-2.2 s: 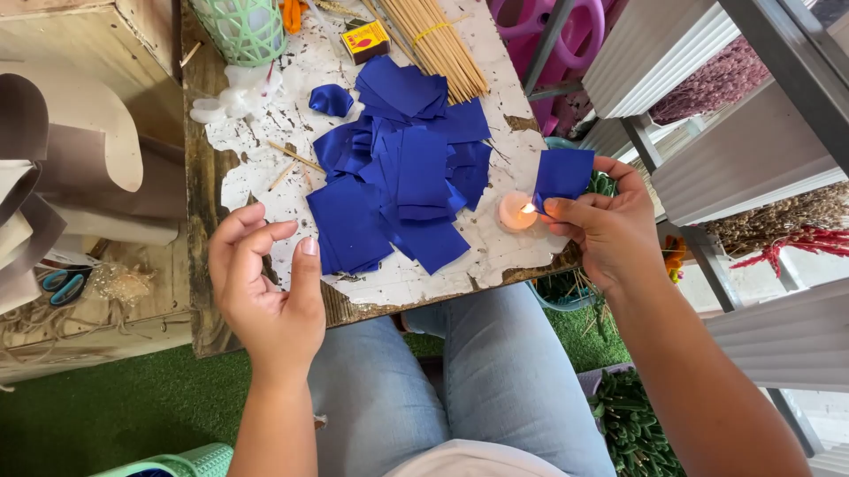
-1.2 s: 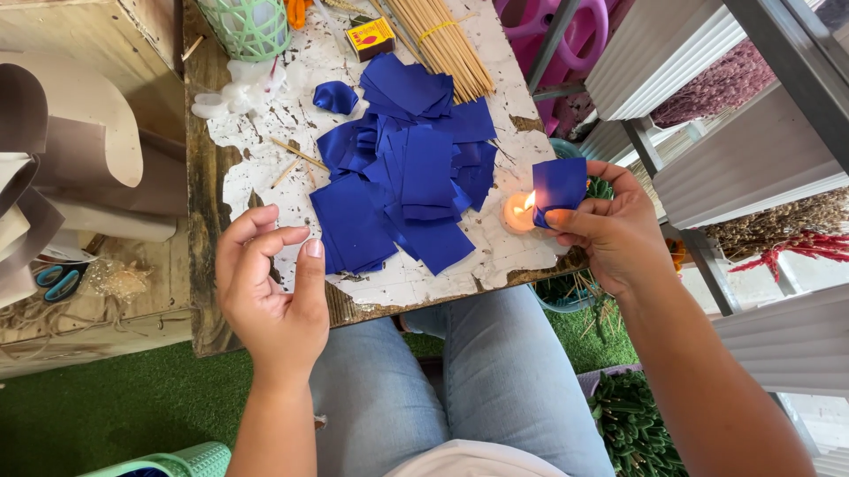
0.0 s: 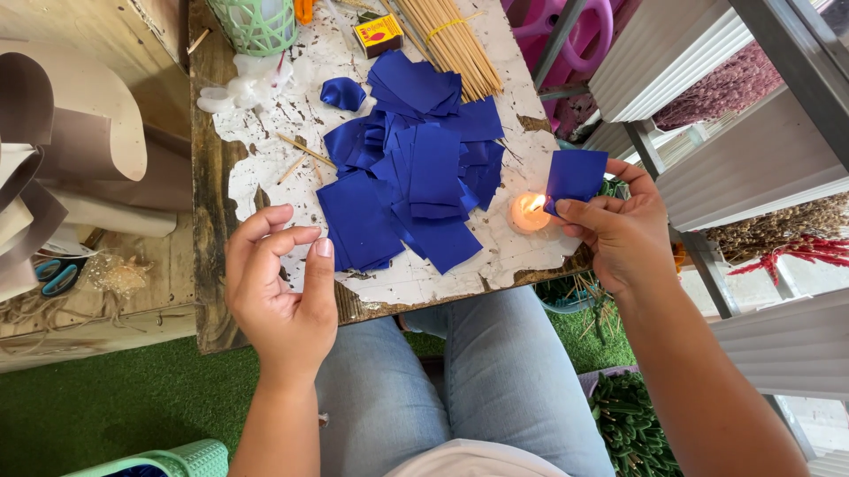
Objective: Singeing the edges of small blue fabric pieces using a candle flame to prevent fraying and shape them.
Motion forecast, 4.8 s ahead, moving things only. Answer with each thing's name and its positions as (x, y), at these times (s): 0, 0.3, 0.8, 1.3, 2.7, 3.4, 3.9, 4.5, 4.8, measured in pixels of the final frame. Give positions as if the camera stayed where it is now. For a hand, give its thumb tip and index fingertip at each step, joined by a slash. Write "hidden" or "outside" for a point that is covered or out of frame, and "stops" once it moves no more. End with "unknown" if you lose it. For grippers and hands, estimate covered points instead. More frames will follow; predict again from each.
blue satin fabric piece: (574, 178) (576, 177) (577, 175) (576, 174) (598, 386) (573, 440) (568, 453) (569, 450) (571, 459)
left hand: (320, 235)/(317, 235) (320, 236)/(318, 235) (319, 237)/(318, 236) (320, 237)/(318, 237) (558, 417)/(556, 418) (563, 418)/(569, 409) (575, 427)/(582, 414) (563, 435)/(573, 406) (562, 440)/(572, 423)
right hand: (566, 207)/(602, 170) (564, 205)/(606, 170) (564, 201)/(608, 170) (563, 199)/(607, 170) (565, 408)/(638, 352) (596, 395)/(572, 342) (573, 423)/(591, 344) (572, 433)/(598, 337) (575, 436)/(584, 332)

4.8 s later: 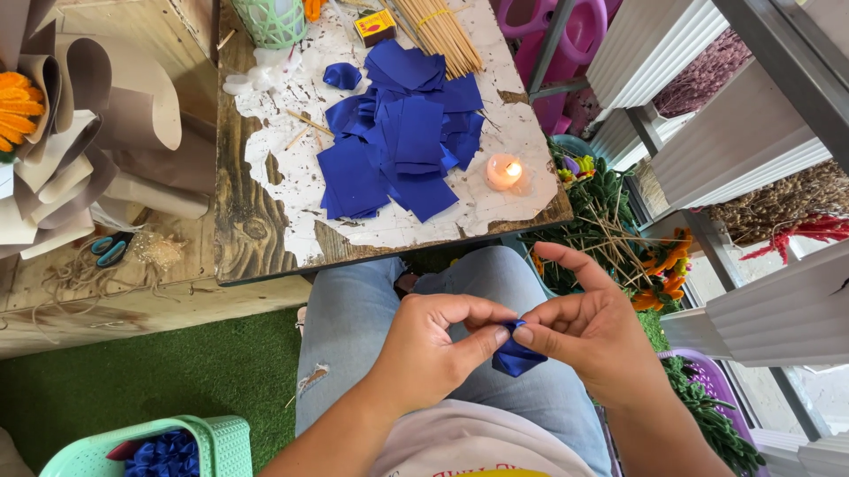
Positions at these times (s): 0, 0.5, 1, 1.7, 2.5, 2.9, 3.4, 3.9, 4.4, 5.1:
blue satin fabric piece: (516, 351) (518, 349) (508, 328) (548, 183) (529, 179) (529, 186) (527, 177) (532, 187) (523, 296) (502, 322)
left hand: (504, 330)/(515, 318) (503, 328)/(512, 326) (496, 311)/(496, 264) (285, 173)/(255, 146) (278, 177)/(254, 164) (281, 178)/(257, 164) (283, 178)/(258, 163) (284, 177)/(268, 159) (360, 230)/(350, 217) (508, 353)/(502, 316)
right hand: (519, 332)/(537, 253) (530, 308)/(524, 249) (517, 310)/(555, 227) (553, 163)/(613, 118) (527, 152)/(578, 111) (527, 159)/(575, 115) (528, 146)/(575, 111) (532, 163)/(592, 118) (540, 276)/(596, 215) (520, 313)/(565, 248)

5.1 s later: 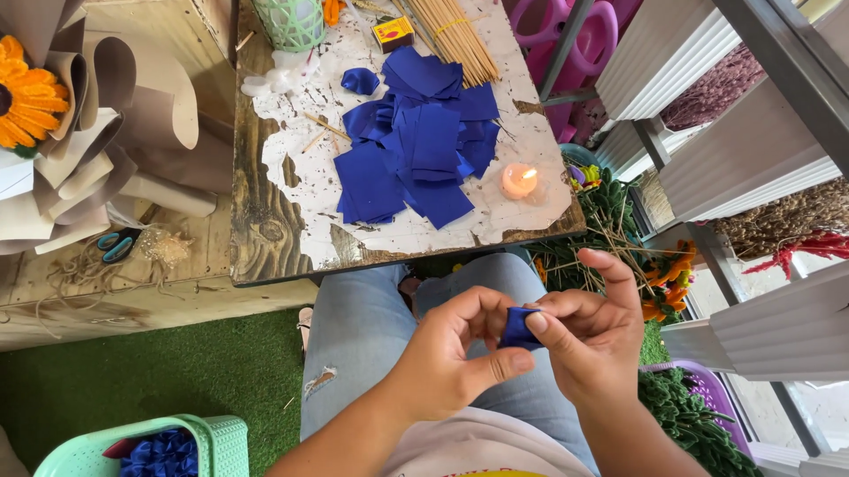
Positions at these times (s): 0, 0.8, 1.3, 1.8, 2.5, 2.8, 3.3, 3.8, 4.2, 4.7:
blue satin fabric piece: (520, 329) (404, 61) stops
blue satin fabric piece: (435, 139) (435, 139) (440, 124) (558, 289) (553, 304) (559, 313) (551, 310) (555, 300) (599, 200) (571, 143)
left hand: (530, 359)/(522, 323) (441, 165)/(442, 132) (436, 143)/(434, 143) (532, 328)/(535, 326) (508, 358)/(521, 337) (525, 354)/(540, 350) (529, 336)/(508, 318) (528, 316)/(504, 299) (429, 236)/(417, 223) (302, 200)/(288, 185)
right hand: (540, 320)/(584, 257) (564, 331)/(563, 295) (551, 335)/(552, 303) (551, 300)/(560, 318) (542, 333)/(539, 320) (543, 332)/(537, 323) (533, 351)/(546, 309) (542, 319)/(595, 268) (579, 222)/(638, 191) (558, 162)/(597, 136)

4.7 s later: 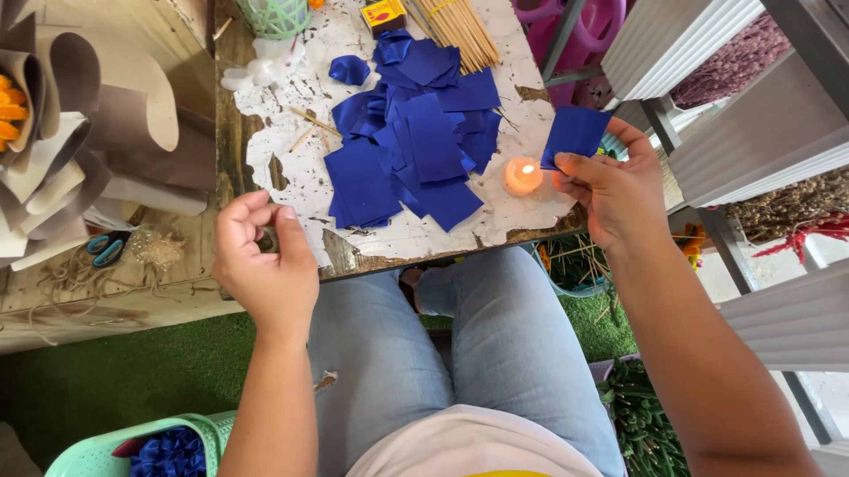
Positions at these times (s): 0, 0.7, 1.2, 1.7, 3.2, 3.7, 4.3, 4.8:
blue satin fabric piece: (574, 135) (559, 144) (561, 144) (564, 139) (528, 368) (522, 371) (527, 366) (541, 372)
left hand: (281, 212)/(265, 197) (280, 215)/(266, 197) (282, 215)/(268, 196) (287, 212)/(276, 194) (518, 336)/(543, 337) (534, 340)/(538, 341) (510, 345)/(525, 341) (514, 363)/(536, 358)
right hand: (561, 158)/(603, 127) (546, 168)/(582, 132) (546, 166)/(586, 130) (553, 158)/(598, 127) (559, 352)/(558, 262) (524, 347)/(556, 263) (538, 346)/(549, 266) (545, 337)/(554, 263)

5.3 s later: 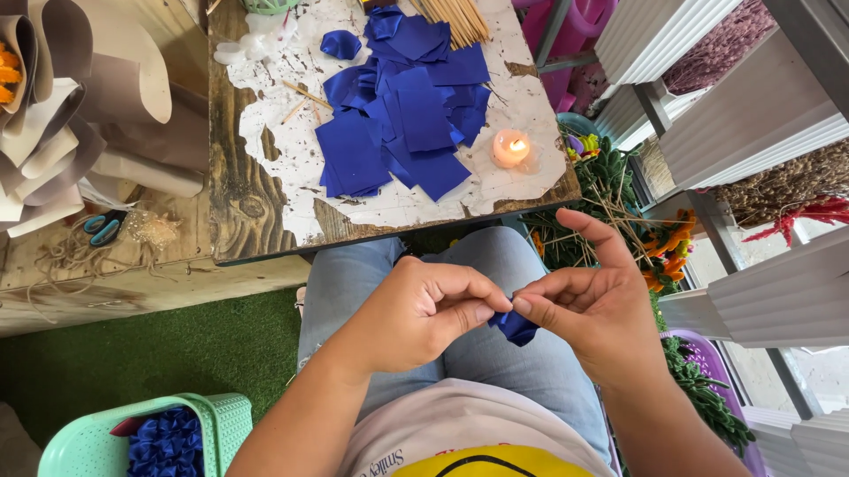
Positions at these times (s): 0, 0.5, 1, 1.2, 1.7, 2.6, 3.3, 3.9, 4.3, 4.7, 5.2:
blue satin fabric piece: (515, 325) (508, 324) (516, 277) (546, 208) (539, 158) (537, 153) (536, 160) (544, 258) (515, 340) (498, 310) (394, 1)
left hand: (491, 309)/(508, 310) (497, 316)/(490, 310) (458, 267)/(460, 246) (373, 203)/(368, 186) (279, 157)/(272, 150) (283, 157)/(281, 153) (283, 155)/(283, 152) (387, 226)/(391, 218) (512, 315)/(505, 326) (504, 342)/(484, 282) (344, 16)/outside
right hand: (517, 302)/(556, 219) (509, 302)/(540, 223) (519, 258)/(562, 190) (554, 184)/(607, 138) (545, 131)/(602, 94) (543, 127)/(599, 93) (539, 130)/(594, 93) (562, 235)/(639, 190) (525, 320)/(603, 268) (514, 298)/(572, 249) (568, 305)/(603, 243)

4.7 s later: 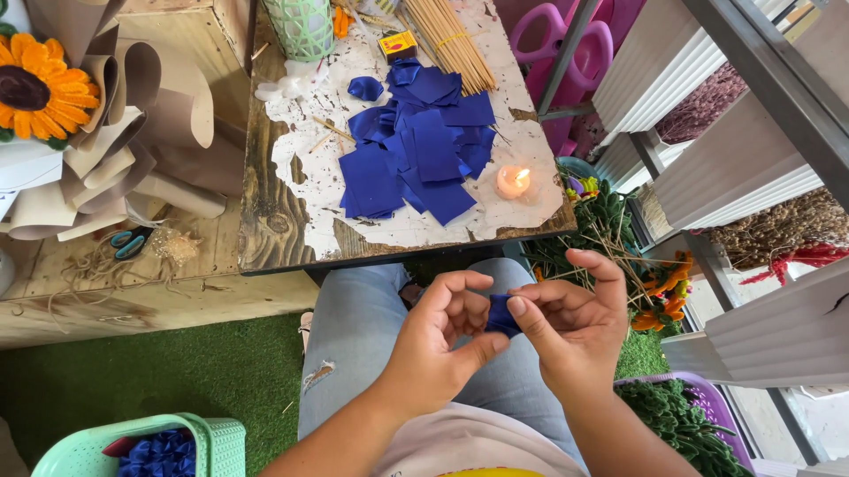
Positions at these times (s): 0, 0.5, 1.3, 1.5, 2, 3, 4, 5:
blue satin fabric piece: (501, 315) (415, 55) stops
blue satin fabric piece: (434, 146) (434, 146) (434, 146) (434, 146) (439, 126) (530, 271) (521, 275) (561, 154)
left hand: (506, 340)/(490, 286) (377, 61)/(352, 32) (463, 173)/(464, 171) (432, 176)/(442, 142) (424, 118)/(427, 127) (484, 279)/(484, 282) (502, 290)/(485, 267) (327, 166)/(301, 147)
right hand: (516, 301)/(568, 259) (565, 311)/(596, 258) (525, 292)/(500, 279) (506, 302)/(485, 291) (512, 292)/(490, 285) (507, 294)/(515, 262) (505, 314)/(508, 283) (547, 170)/(579, 152)

